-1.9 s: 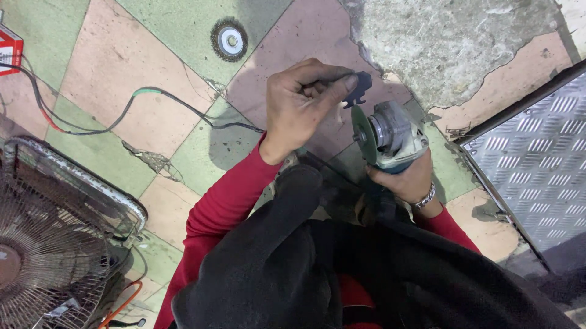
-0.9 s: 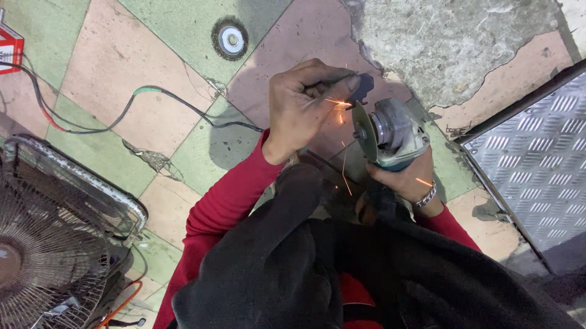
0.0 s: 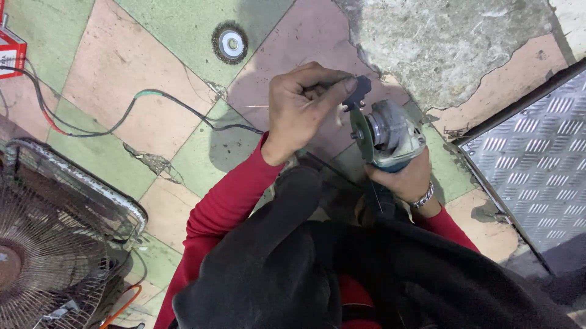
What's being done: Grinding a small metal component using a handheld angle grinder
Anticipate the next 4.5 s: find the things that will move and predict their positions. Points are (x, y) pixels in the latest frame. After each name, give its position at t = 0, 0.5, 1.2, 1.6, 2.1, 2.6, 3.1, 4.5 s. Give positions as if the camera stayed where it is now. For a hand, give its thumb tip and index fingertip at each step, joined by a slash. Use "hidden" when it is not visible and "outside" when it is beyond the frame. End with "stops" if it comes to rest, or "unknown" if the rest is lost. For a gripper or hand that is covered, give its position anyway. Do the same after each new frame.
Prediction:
blue angle grinder with green disc: (391, 139) (390, 137) (406, 129) (414, 104) (413, 101) (412, 104) (423, 102) (423, 102)
small dark brake pad: (358, 90) (357, 87) (326, 56) (326, 56) (326, 56) (326, 56) (326, 58) (374, 142)
metal caliper bracket with clip: (454, 133) (454, 133) (454, 133) (454, 133) (454, 133) (453, 146) (440, 158) (383, 154)
left hand: (350, 86)/(349, 80) (350, 83)/(346, 78) (319, 63)/(306, 39) (367, 179)/(385, 154) (376, 161)/(365, 109) (360, 151)/(356, 107) (331, 68)/(322, 43) (367, 140)/(363, 117)
right hand: (368, 168)/(384, 129) (359, 164)/(383, 142) (378, 141)/(392, 107) (399, 108)/(386, 91) (391, 109)/(384, 106) (433, 154)/(465, 128) (429, 165)/(438, 158) (389, 156)/(390, 131)

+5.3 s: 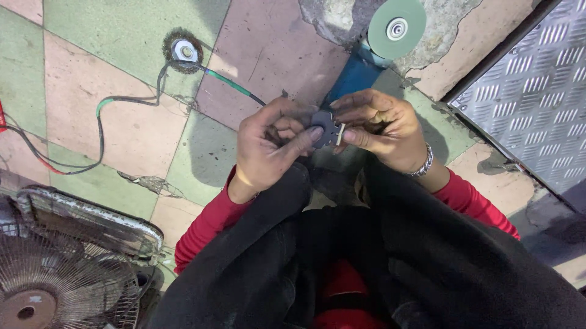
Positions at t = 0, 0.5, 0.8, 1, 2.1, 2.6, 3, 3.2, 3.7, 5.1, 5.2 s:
blue angle grinder with green disc: (364, 66) (364, 66) (364, 66) (364, 66) (364, 66) (364, 66) (364, 66) (364, 66) (364, 66) (358, 73) (361, 82)
small dark brake pad: (323, 129) (326, 129) (326, 128) (326, 133) (330, 139) (330, 137) (328, 137) (327, 137) (330, 135) hidden hidden
metal caliper bracket with clip: (341, 134) (343, 133) (345, 131) (345, 133) (346, 137) (346, 133) (343, 133) (342, 133) (345, 133) (434, 96) (434, 96)
left hand: (315, 130)/(311, 110) (318, 133)/(313, 110) (324, 146)/(315, 102) (328, 163)/(321, 109) (333, 154)/(326, 115) (331, 156)/(323, 116) (335, 157)/(321, 115) (333, 156)/(320, 116) (331, 157)/(325, 113) (354, 124)/(329, 90) (360, 138)/(337, 104)
right hand: (344, 135)/(343, 104) (350, 130)/(346, 105) (351, 131)/(343, 107) (352, 129)/(344, 106) (355, 133)/(349, 118) (353, 132)/(347, 116) (351, 132)/(343, 118) (349, 132)/(343, 118) (352, 133)/(348, 118) (351, 93)/(366, 73) (351, 83)/(358, 62)

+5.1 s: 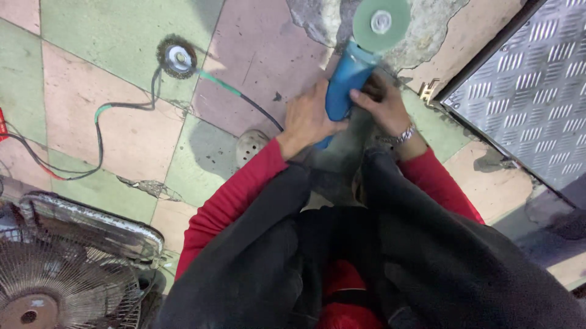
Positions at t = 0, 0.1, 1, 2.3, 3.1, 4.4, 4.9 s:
blue angle grinder with green disc: (353, 73) (356, 81) (394, 103) (349, 123) stops
small dark brake pad: hidden hidden (292, 114) (278, 91) stops
left hand: (350, 123)/(325, 90) (356, 136)/(333, 103) (305, 130)/(297, 92) (273, 91)/(271, 80) stops
right hand: (346, 92)/(361, 73) (346, 82)/(353, 62) (373, 109)/(394, 76) (335, 151)/(349, 116) (332, 151)/(345, 109) stops

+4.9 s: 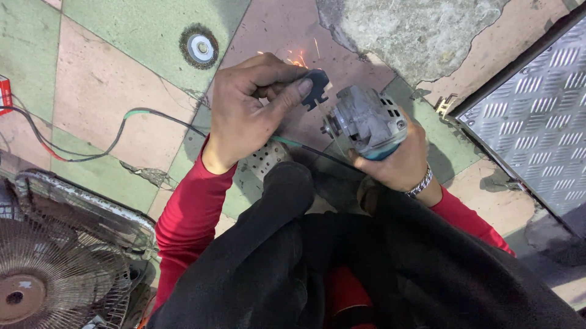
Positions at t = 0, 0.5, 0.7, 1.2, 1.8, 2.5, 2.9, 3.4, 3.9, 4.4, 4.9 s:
blue angle grinder with green disc: (370, 126) (371, 127) (371, 129) (368, 127) (369, 126) (394, 92) (393, 87) (386, 92) (396, 88) stops
small dark brake pad: (314, 88) (313, 86) (312, 86) (314, 90) (315, 90) (293, 50) (293, 50) (293, 50) (292, 48) (316, 78) (362, 138)
metal caliper bracket with clip: (446, 106) (446, 106) (446, 106) (446, 106) (446, 106) (446, 106) (446, 106) (446, 106) (446, 110) (457, 140) (411, 144)
left hand: (305, 87)/(307, 78) (306, 84)/(308, 77) (303, 84)/(306, 76) (307, 88)/(308, 79) (307, 88)/(309, 78) (353, 154)/(363, 109) (360, 162)/(375, 150) (351, 139)/(357, 93) (310, 71)/(290, 44) (326, 89)/(319, 73) (356, 142)/(357, 130)
right hand: (352, 154)/(370, 114) (352, 156)/(369, 118) (353, 157)/(370, 120) (354, 154)/(371, 120) (354, 155)/(372, 122) (382, 94)/(389, 71) (387, 81)/(377, 81) (403, 123)/(413, 113) (432, 119)/(459, 93) (429, 149)/(450, 118) (378, 164)/(386, 128)

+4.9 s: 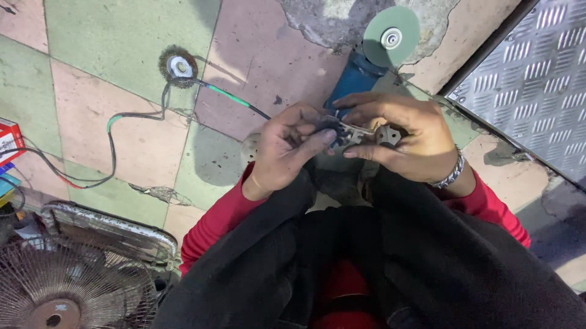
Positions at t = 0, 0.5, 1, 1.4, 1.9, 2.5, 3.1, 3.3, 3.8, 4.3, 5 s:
small dark brake pad: (331, 133) (327, 132) (328, 130) (330, 130) (333, 133) (336, 132) (333, 138) (331, 138) (333, 134) (322, 127) (324, 121)
metal caliper bracket with clip: (366, 134) (358, 130) (354, 128) (351, 132) (350, 133) (354, 136) (353, 141) (352, 140) (357, 135) (345, 127) (340, 125)
left hand: (327, 137)/(326, 125) (325, 139)/(326, 123) (314, 132)/(320, 124) (320, 137)/(320, 126) (324, 139)/(323, 131) (328, 136)/(325, 123) (329, 142)/(325, 127) (331, 143)/(324, 128) (336, 157)/(319, 110) (331, 147)/(307, 101) (325, 135)/(315, 107)
right hand: (349, 157)/(348, 121) (351, 143)/(359, 106) (350, 141)/(338, 105) (353, 136)/(336, 109) (346, 142)/(335, 111) (362, 129)/(341, 104) (363, 138)/(342, 112) (361, 135)/(336, 107) (368, 134)/(356, 117) (350, 125)/(347, 88) (348, 105)/(344, 101)

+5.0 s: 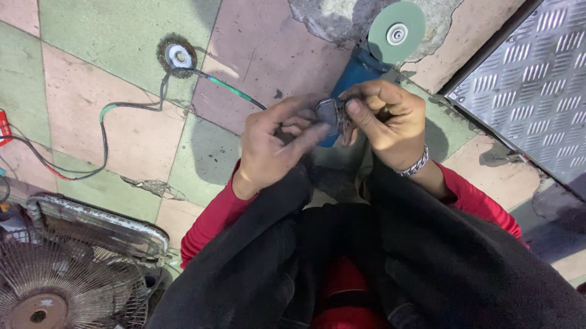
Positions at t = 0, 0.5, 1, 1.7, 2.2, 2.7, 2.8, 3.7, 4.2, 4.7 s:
small dark brake pad: (328, 116) (327, 116) (323, 123) (321, 126) (320, 139) (322, 129) (322, 128) (319, 131) stops
metal caliper bracket with clip: (345, 121) (345, 122) (341, 125) (338, 127) (337, 137) (337, 128) (337, 127) (337, 133) stops
left hand: (328, 131)/(319, 102) (329, 134)/(324, 91) (321, 125)/(319, 90) (316, 116)/(317, 103) (309, 124)/(311, 117) (314, 123)/(317, 105) (319, 128)/(320, 105) (311, 129)/(314, 105) (315, 134)/(316, 107) (313, 136)/(314, 110)
right hand: (352, 100)/(348, 97) (350, 104)/(349, 101) (345, 132)/(343, 112) (343, 130)/(340, 116) (339, 137)/(335, 122) (339, 132)/(342, 113) (341, 131)/(343, 110) (339, 138)/(340, 119) stops

